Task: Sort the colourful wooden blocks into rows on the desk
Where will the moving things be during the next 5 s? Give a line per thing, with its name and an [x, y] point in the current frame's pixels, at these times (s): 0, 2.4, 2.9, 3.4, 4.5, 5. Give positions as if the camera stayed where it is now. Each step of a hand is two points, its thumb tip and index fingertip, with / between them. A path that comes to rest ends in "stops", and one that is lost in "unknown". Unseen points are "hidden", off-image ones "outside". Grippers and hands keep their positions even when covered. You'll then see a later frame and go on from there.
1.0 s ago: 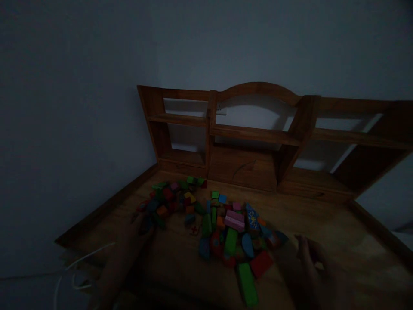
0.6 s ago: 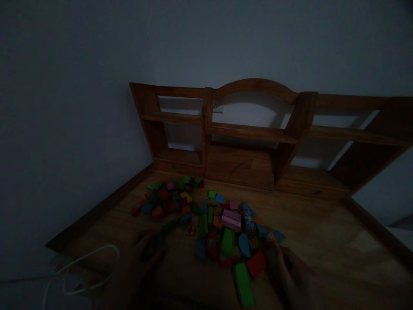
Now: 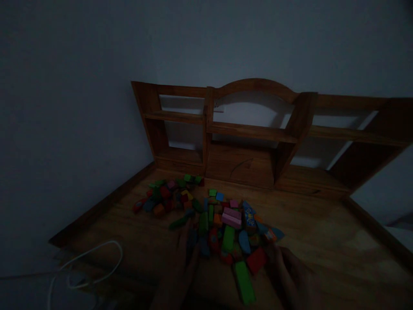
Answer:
orange cube block: [159, 209] hidden [160, 217] [163, 220] [189, 203] [190, 204]
green curved block: [179, 222] [229, 239] stops

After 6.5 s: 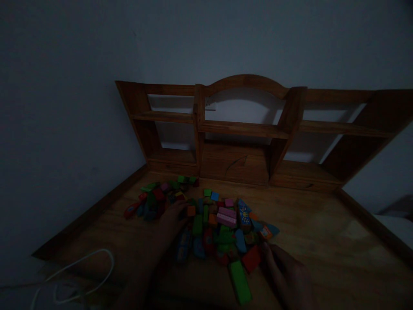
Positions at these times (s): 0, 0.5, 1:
orange cube block: [191, 211] [184, 204] [190, 210]
left hand: [186, 216]/[191, 205] [185, 208]/[182, 204] [198, 217]/[192, 211]

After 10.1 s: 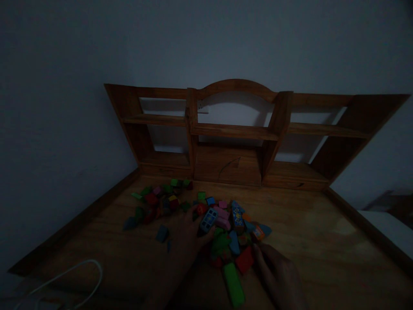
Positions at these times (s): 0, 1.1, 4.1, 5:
blue window-pattern block: [208, 220] [208, 222] [199, 215] [199, 215]
left hand: [210, 226]/[209, 215] [214, 229]/[204, 200] [142, 216]/[142, 209] [133, 224]/[133, 212]

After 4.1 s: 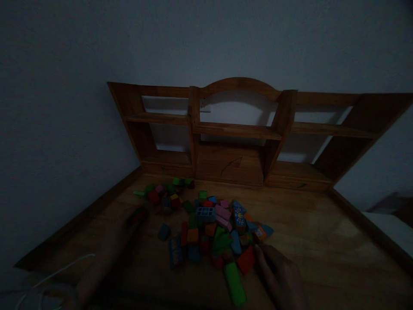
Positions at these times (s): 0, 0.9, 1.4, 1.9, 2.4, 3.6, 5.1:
bunch of red and green blocks: [136, 218] [129, 222] [174, 224] [227, 226] [237, 235] hidden [238, 240]
left hand: [145, 214]/[144, 207] [135, 222]/[135, 210] unknown

